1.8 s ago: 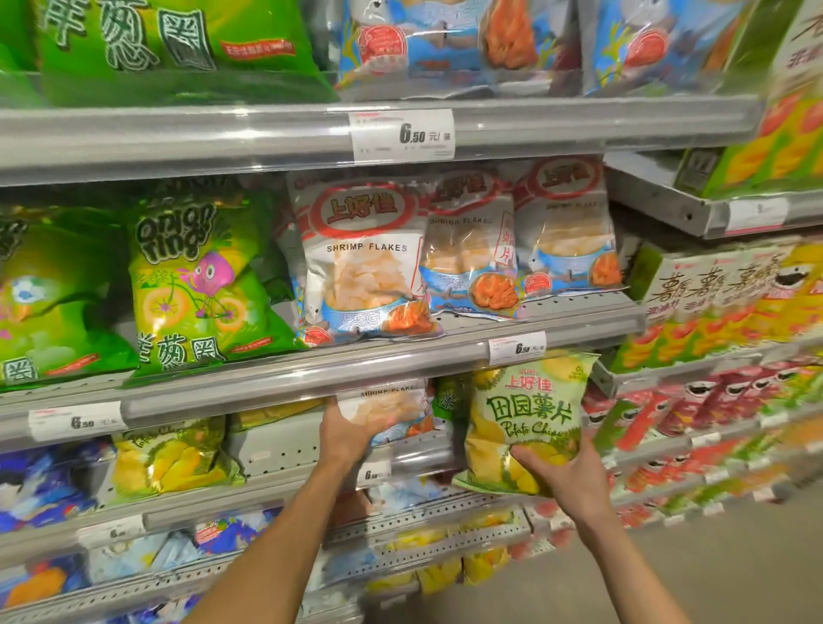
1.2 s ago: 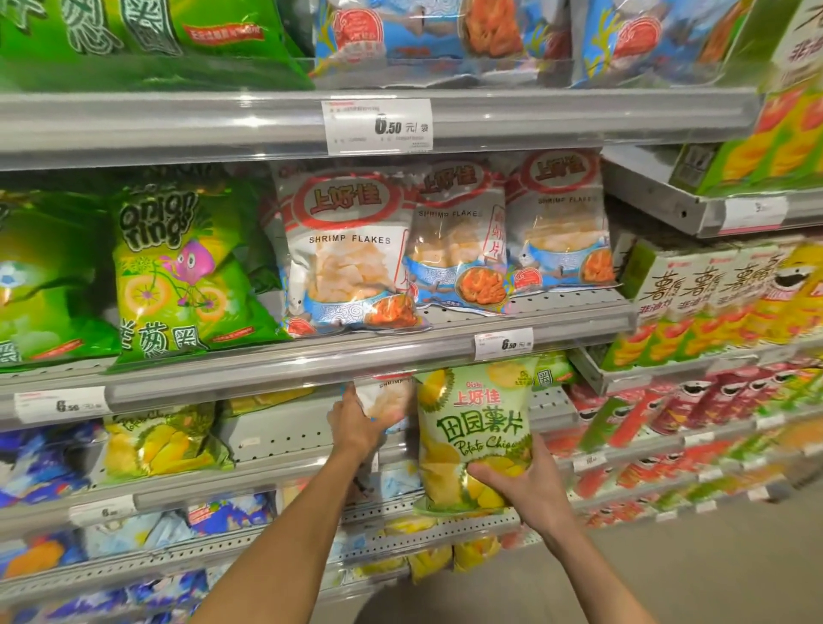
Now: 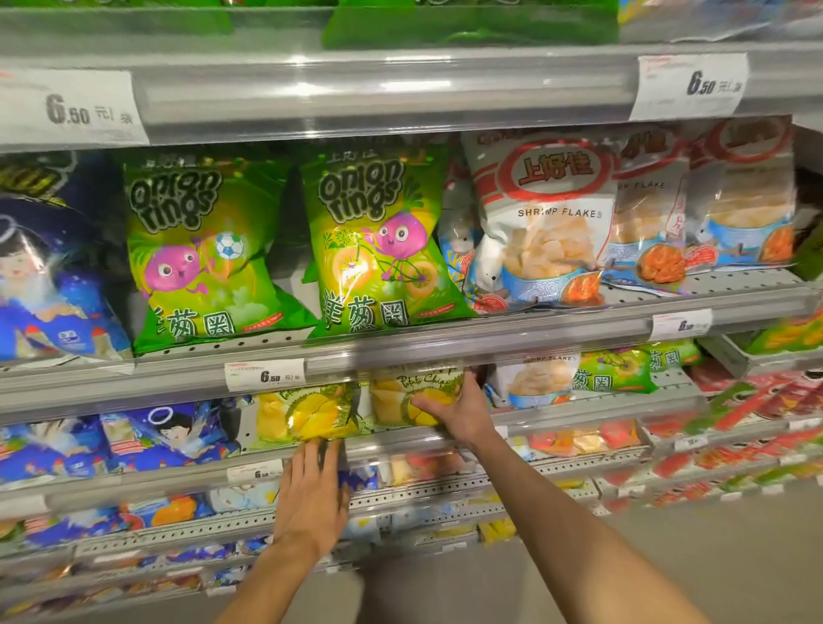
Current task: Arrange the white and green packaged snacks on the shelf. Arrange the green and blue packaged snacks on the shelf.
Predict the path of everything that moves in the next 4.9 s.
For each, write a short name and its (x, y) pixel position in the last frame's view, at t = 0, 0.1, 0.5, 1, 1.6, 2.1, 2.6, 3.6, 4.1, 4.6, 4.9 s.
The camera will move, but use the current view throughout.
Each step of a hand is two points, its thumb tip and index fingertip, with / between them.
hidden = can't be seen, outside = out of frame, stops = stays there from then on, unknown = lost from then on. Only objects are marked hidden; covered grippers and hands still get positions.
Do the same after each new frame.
green durian potato chips bag: (411, 396) (414, 395) (418, 376) stops
orange grapefruit potato chips bag: (424, 466) (424, 466) (424, 466) (424, 466) (424, 448) (429, 453) (470, 443) (486, 444) (495, 445) stops
light blue corn sticks bag: (500, 454) (500, 454) (500, 454) (500, 454) (482, 436) (496, 444) (576, 456) (476, 481) (416, 457) stops
left hand: (348, 479)/(333, 431) (350, 482)/(335, 432) (352, 506)/(337, 449) (407, 507)/(393, 487) (431, 448)/(413, 445) (441, 458)/(404, 442) (462, 439)/(445, 434) (410, 489)/(406, 477) (330, 531)/(327, 503) stops
right hand: (412, 399)/(450, 380) (413, 403)/(451, 379) (445, 432)/(469, 399) (505, 484)/(523, 469) (477, 447)/(501, 442) (491, 440)/(522, 440) (560, 471)/(580, 460) (466, 500)/(483, 479) (409, 457)/(431, 439) (405, 465)/(425, 439) (406, 470)/(425, 449)

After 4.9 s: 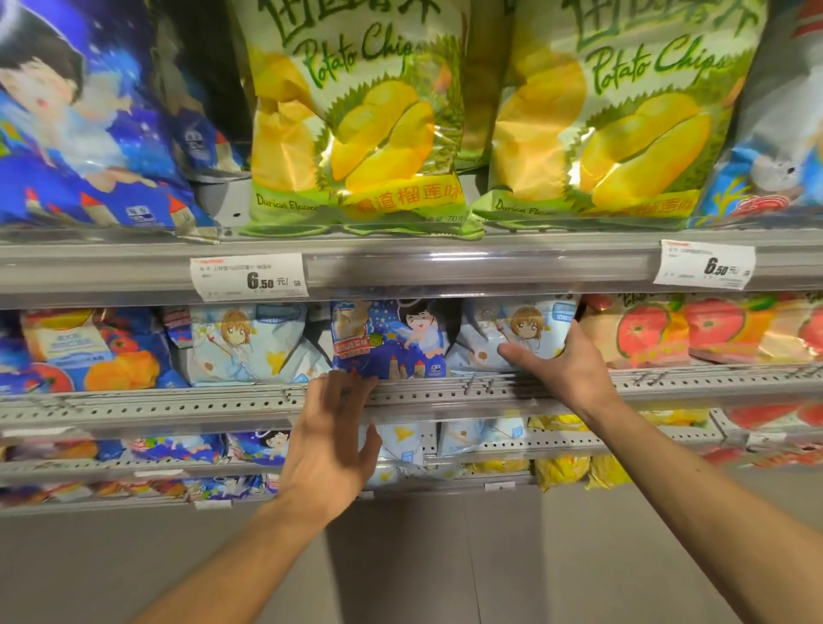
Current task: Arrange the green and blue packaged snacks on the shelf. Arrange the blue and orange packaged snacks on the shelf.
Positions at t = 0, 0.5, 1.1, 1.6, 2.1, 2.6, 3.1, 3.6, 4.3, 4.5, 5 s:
light blue corn sticks bag: (514, 335) (557, 335) stops
dark blue angel snack bag: (390, 338) (390, 338) (370, 341) (368, 339) (452, 362) (538, 378) (407, 391) (179, 388) (151, 347) (152, 345) (180, 347)
light blue corn sticks bag: (244, 344) (244, 344) (271, 344) (267, 342) (305, 345) (383, 341) (342, 340) stops
left hand: (370, 435)/(373, 383) (236, 398)/(212, 364) (265, 336)/(232, 318) (253, 332)/(238, 311) (301, 329)/(272, 309) (392, 332)/(353, 306) (315, 355)/(307, 338) (61, 437)/(73, 404) (24, 389)/(35, 400) (28, 399)/(29, 408) (34, 406)/(27, 412)
right hand: (499, 348)/(525, 326) (418, 361)/(459, 328) (370, 331)/(402, 336) (361, 318)/(396, 340) (436, 363)/(466, 352) (517, 408)/(536, 387) (393, 429)/(429, 392) (189, 409)/(241, 382) (176, 330)/(229, 326) (171, 328)/(229, 319) (180, 338)/(272, 327)

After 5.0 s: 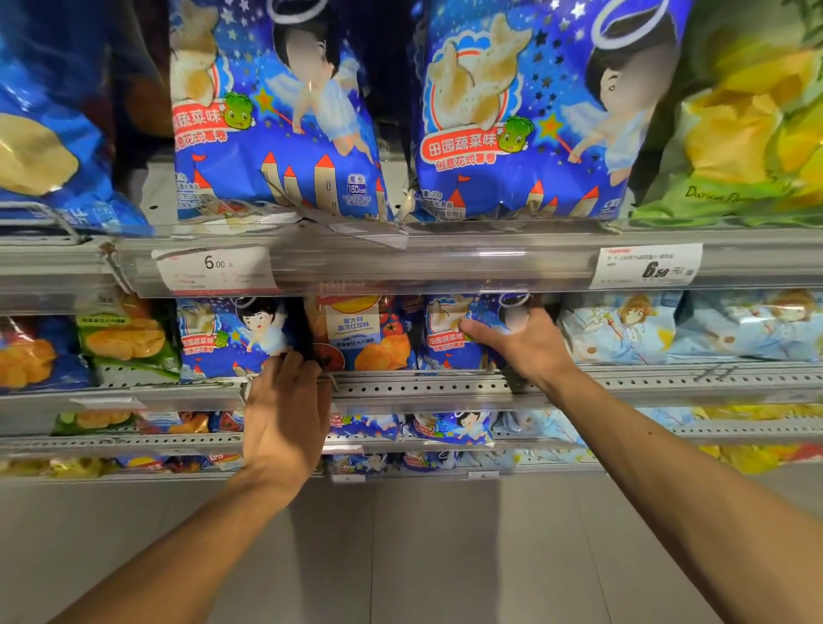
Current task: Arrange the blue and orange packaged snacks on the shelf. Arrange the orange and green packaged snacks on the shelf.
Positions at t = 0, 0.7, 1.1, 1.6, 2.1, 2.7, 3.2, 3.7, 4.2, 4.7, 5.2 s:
blue Lay's chips bag: (363, 333) (363, 333) (354, 332) (355, 332) (352, 341) (494, 397) (487, 414) (345, 413) (165, 366) (220, 345) (209, 347)
dark blue angel snack bag: (235, 337) (235, 337) (252, 338) (255, 338) (246, 338) (314, 329) (356, 333) stops
left hand: (319, 383)/(311, 389) (234, 387)/(220, 366) (228, 335)/(218, 335) (235, 330)/(233, 335) (227, 318)/(210, 328) (308, 315)/(287, 334) (354, 323)/(333, 343) (228, 349)/(236, 349) (62, 420)/(104, 369) (74, 419)/(102, 374) (75, 432)/(94, 395)
right hand: (462, 322)/(501, 312) (434, 364)/(456, 355) (323, 337)/(383, 309) (328, 326)/(365, 328) (317, 332)/(372, 315) (445, 421)/(483, 402) (440, 442)/(475, 418) (286, 450)/(352, 419) (104, 388)/(197, 361) (197, 330)/(250, 321) (178, 347)/(228, 324)

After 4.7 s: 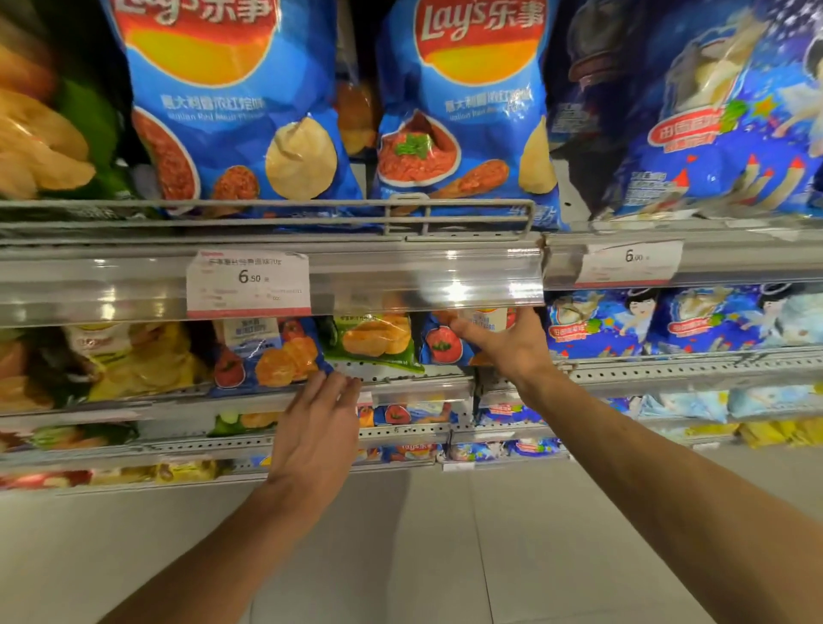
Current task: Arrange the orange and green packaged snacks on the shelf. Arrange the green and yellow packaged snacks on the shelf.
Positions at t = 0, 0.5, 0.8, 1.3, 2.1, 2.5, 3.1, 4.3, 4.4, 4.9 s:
green cucumber Lay's bag: (373, 340) (373, 340) (373, 340) (373, 340) (364, 341) (362, 343) (400, 349) (516, 428) (504, 428) (405, 431)
blue Lay's chips bag: (267, 352) (267, 352) (267, 352) (267, 352) (278, 351) (260, 356) (246, 357) (368, 339) (368, 339) (362, 342)
left hand: (342, 414)/(352, 369) (346, 427)/(349, 390) (360, 420)/(353, 370) (237, 396)/(221, 373) (286, 334)/(265, 326) (262, 338)/(243, 331) (251, 344)/(239, 340) (377, 337)/(347, 324) (377, 339)/(351, 328) (314, 370)/(298, 349)
right hand: (453, 323)/(484, 313) (445, 340)/(466, 317) (454, 345)/(489, 316) (420, 375)/(448, 371) (325, 315)/(353, 297) (325, 322)/(344, 314) (375, 338)/(408, 330) (486, 472)/(516, 447) (477, 472)/(507, 447) (363, 479)/(401, 449)

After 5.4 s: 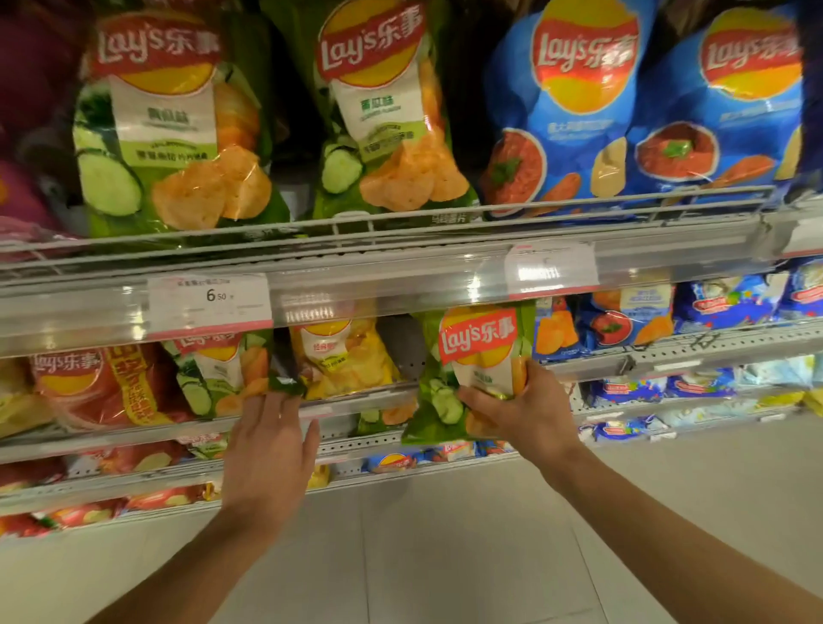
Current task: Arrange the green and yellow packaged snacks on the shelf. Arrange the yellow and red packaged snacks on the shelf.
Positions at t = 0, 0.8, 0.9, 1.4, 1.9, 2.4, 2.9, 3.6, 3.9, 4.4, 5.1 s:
green cucumber Lay's bag: (473, 364) (425, 342) (419, 346) (422, 346) (431, 341) stops
yellow Lay's chips bag: (341, 354) (341, 354) (341, 354) (341, 354) (341, 354) (322, 361) (330, 362) (345, 357) (337, 366) (416, 405) (474, 421)
green cucumber Lay's bag: (225, 371) (225, 371) (225, 371) (225, 371) (225, 371) (215, 374) (222, 368) (212, 367) (197, 368) (287, 365) (366, 348)
left hand: (309, 427)/(292, 414) (288, 431)/(291, 422) (290, 430)/(291, 422) (301, 428)/(291, 419) (205, 440)/(201, 424) (208, 378)/(168, 351) (216, 386)/(188, 345) (210, 364)/(189, 356) (196, 351)/(159, 370) (292, 349)/(260, 354) (381, 344)/(355, 335)
right hand: (456, 392)/(485, 368) (421, 331)/(445, 314) (416, 346)/(434, 332) (412, 350)/(442, 325) (387, 385)/(411, 363) (268, 374)/(330, 324) (284, 367)/(341, 325) (314, 352)/(354, 328) (300, 359)/(348, 334) (375, 435)/(427, 390) (444, 461)/(489, 414)

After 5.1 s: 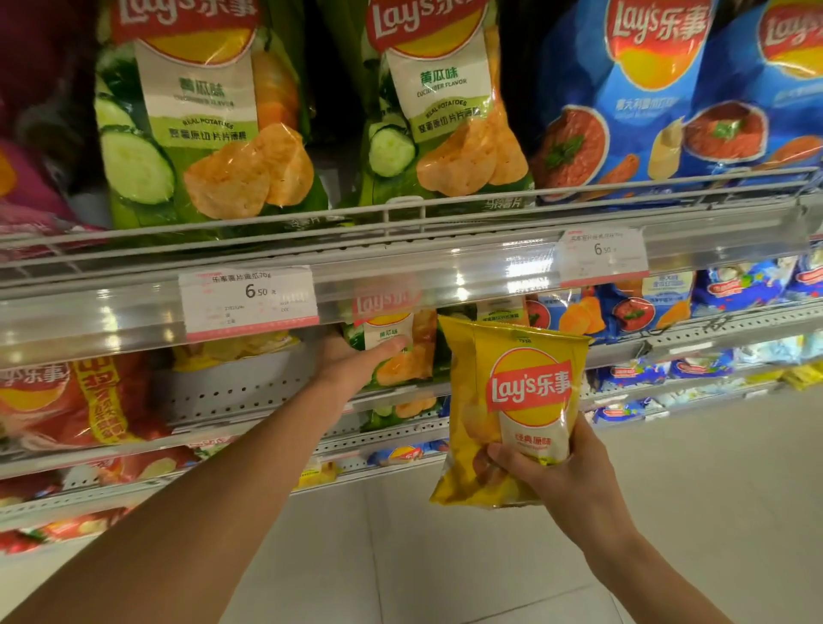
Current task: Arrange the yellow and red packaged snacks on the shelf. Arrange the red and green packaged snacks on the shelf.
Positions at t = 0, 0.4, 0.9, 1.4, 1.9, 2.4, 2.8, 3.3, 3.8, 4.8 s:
yellow Lay's chips bag: (512, 412) (377, 437) (215, 376) (212, 363) (214, 368) (174, 383) stops
red Lay's chips bag: (71, 401) (71, 401) (71, 401) (71, 401) (71, 401) (71, 401) (71, 401) (82, 398) (63, 395) (240, 469)
yellow Lay's chips bag: outside outside outside outside outside outside outside outside outside (103, 382)
left hand: (407, 336)/(379, 328) (268, 411)/(258, 390) (23, 499)/outside (27, 496)/(16, 481) (36, 474)/(23, 470) (2, 492)/(2, 457) outside outside outside (94, 394)/(95, 364)
right hand: (492, 454)/(526, 403) (345, 490)/(403, 425) (189, 404)/(256, 357) (189, 374)/(252, 337) (190, 389)/(258, 348) (180, 404)/(259, 356) outside/(104, 374) (18, 419)/(137, 341) (1, 402)/(114, 355) (154, 532)/(275, 454)

